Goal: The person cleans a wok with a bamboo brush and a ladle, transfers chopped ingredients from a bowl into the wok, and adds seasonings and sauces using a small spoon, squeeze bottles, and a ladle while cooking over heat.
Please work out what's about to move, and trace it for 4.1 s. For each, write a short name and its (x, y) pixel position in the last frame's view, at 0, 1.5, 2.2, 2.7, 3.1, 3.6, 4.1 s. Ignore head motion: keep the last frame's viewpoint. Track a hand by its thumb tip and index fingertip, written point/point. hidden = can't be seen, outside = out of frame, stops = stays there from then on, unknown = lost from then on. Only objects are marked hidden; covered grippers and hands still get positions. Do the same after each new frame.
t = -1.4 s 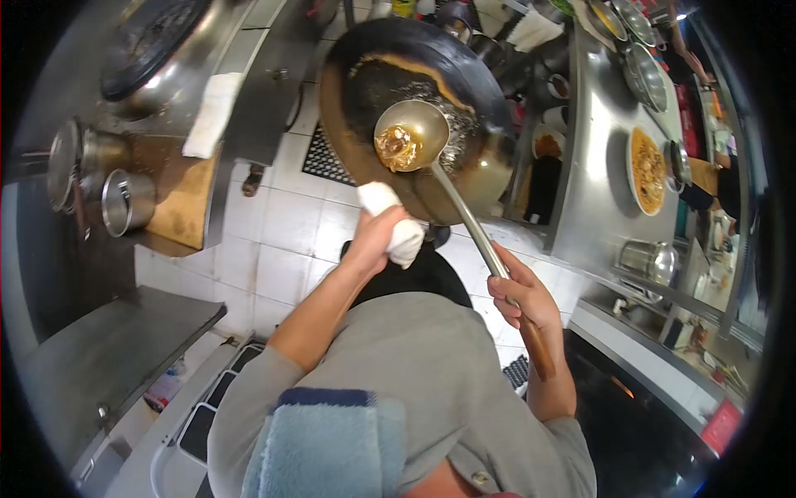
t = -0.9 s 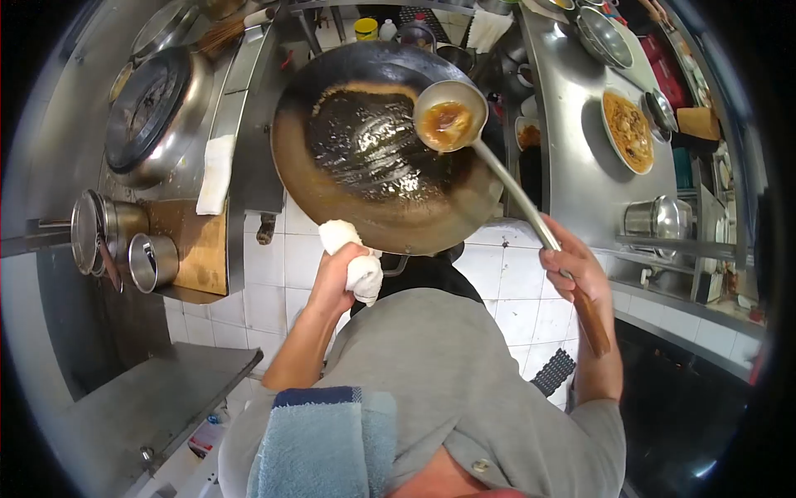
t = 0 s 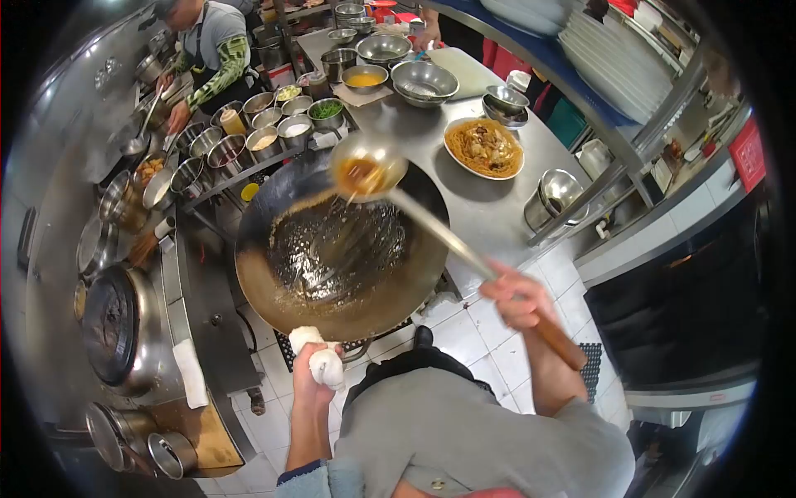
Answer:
large black wok: (341, 243) (112, 298) (94, 310) (97, 286) stops
steel ladle with wooden handle: (445, 237) (491, 188) (494, 181) (501, 179) (492, 161) (219, 178) (101, 219)
bunched white cloth: (318, 355) (137, 352) (113, 317) (268, 231) (293, 227) (189, 262) (111, 302)
left hand: (317, 343)/(319, 341) (130, 342)/(134, 341) (104, 322)/(102, 313) (274, 224)/(274, 224) (302, 226)/(291, 217) (197, 262)/(188, 257) (115, 293)/(101, 299)
right hand: (504, 279)/(479, 258) (480, 232)/(502, 207) (482, 212)/(504, 192) (487, 220)/(507, 197) (495, 192)/(487, 179) (239, 192)/(232, 194) (113, 231)/(109, 233)

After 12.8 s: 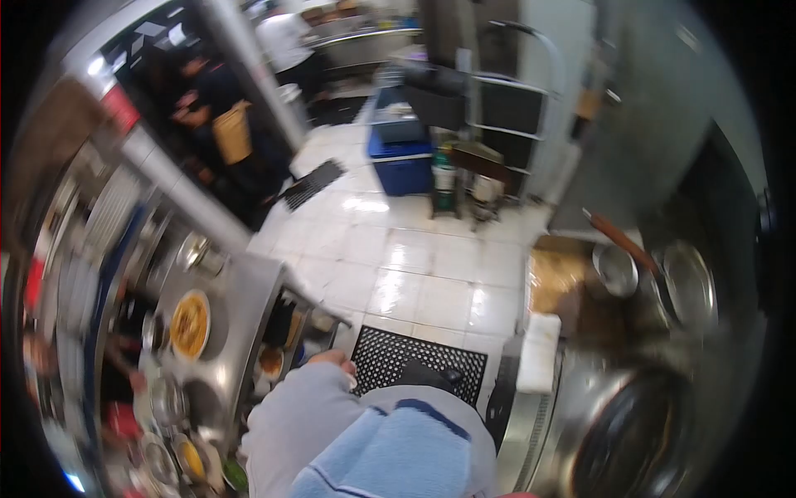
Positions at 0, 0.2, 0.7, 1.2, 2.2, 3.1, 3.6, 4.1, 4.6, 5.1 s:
steel ladle with wooden handle: hidden hidden outside hidden hidden outside (626, 478) (649, 461) (621, 464) (627, 456)
bunched white cloth: hidden (352, 373) (441, 363) (571, 457) (598, 479) (600, 481) (613, 456) (622, 433) (646, 433) (632, 435)
left hand: (360, 372)/(357, 369) (372, 372)/(371, 369) (442, 371)/(437, 367) (559, 461)/(586, 456) (585, 487)/(605, 474) outside (657, 429)/(657, 433) (643, 436)/(636, 444) (639, 444)/(628, 452) (630, 461)/(616, 465)

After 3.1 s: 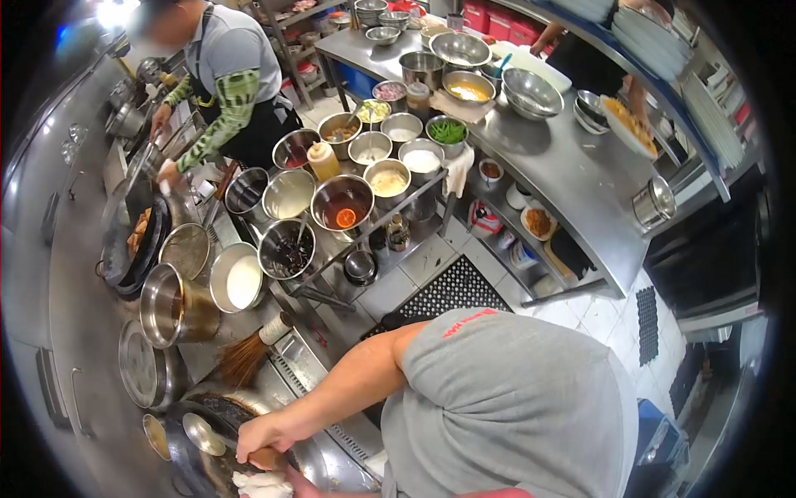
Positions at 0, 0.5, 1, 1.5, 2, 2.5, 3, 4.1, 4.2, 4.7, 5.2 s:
steel ladle with wooden handle: (234, 448) (237, 488) outside (251, 485) (255, 494) (254, 495) outside outside outside outside outside
bunched white cloth: (262, 484) (274, 497) outside outside outside outside outside outside outside outside outside
bamboo wok brush: (252, 352) (252, 352) (252, 352) (245, 355) (245, 358) (164, 389) (213, 460) (201, 466) (210, 473) (209, 466) (165, 452)
left hand: (240, 469)/(233, 448) outside outside outside (248, 492)/(253, 480) outside outside outside outside outside outside
right hand: (232, 454)/(249, 464) (502, 252)/(507, 225) (325, 324)/(306, 312) (268, 344)/(262, 336) (281, 358)/(287, 353) (214, 389)/(184, 365) (193, 443)/(186, 450) (195, 459)/(190, 467) (206, 457)/(203, 465) (199, 441)/(198, 454) (164, 436)/(158, 441)

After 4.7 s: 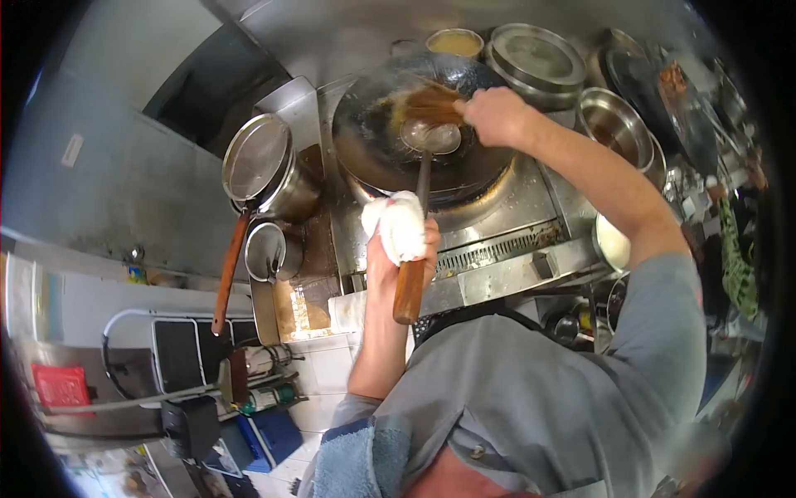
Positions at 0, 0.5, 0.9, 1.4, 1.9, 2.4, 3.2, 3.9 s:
steel ladle with wooden handle: (423, 199) (398, 184) (418, 200) (400, 201) (406, 201) (411, 202) (352, 191) (348, 179)
bunched white cloth: (397, 225) (384, 226) (380, 223) (357, 227) (393, 229) (377, 223) (326, 251) (360, 250)
bamboo wok brush: (435, 107) (463, 61) (441, 145) (427, 127) (447, 143) (433, 133) (457, 84) (508, 84)
left hand: (383, 206)/(399, 215) (391, 216)/(397, 215) (374, 217)/(394, 212) (356, 222)/(372, 215) (386, 210)/(400, 215) (374, 215)/(389, 213) (312, 253)/(320, 243) (355, 261)/(354, 237)
right hand: (487, 128)/(466, 114) (497, 82)/(486, 66) (484, 137)/(465, 115) (480, 130)/(463, 120) (488, 138)/(476, 126) (477, 126)/(467, 119) (491, 106)/(483, 82) (551, 122)/(540, 86)

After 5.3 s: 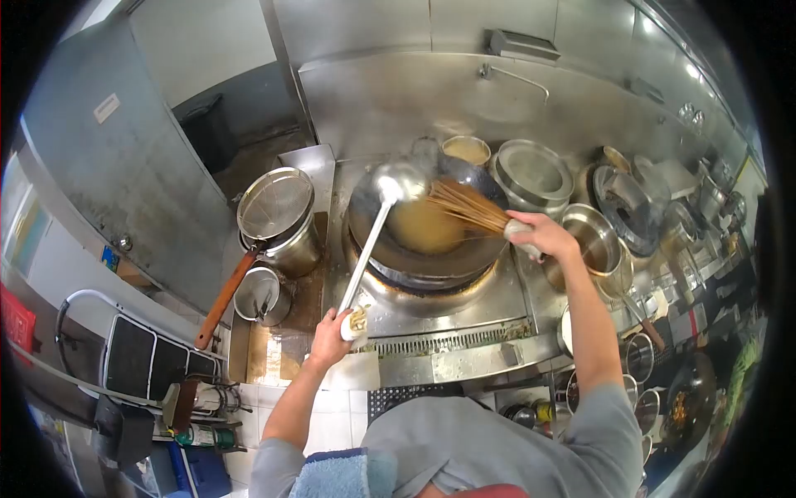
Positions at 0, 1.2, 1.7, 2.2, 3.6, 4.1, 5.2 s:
large black wok: (429, 218) (429, 218) (429, 218) (429, 218) (402, 195) (415, 188) (424, 218)
steel ladle with wooden handle: (366, 255) (376, 277) (398, 271) (336, 297) (339, 370) stops
bunched white cloth: (354, 322) (380, 319) (390, 290) (345, 373) hidden (472, 284) (462, 305)
bamboo wok brush: (481, 213) (486, 160) (449, 227) (487, 202) hidden hidden (459, 212)
left hand: (351, 335)/(352, 310) (389, 312)/(389, 308) (386, 283)/(398, 288) (346, 384)/(342, 359) (465, 292)/(460, 270) (465, 303)/(460, 283) (451, 316)/(454, 294)
right hand: (516, 237)/(512, 203) (513, 201)/(510, 172) (484, 237)/(474, 218) (526, 220)/(514, 199) (383, 235)/(386, 225) (400, 215)/(402, 206) (480, 221)/(472, 207)

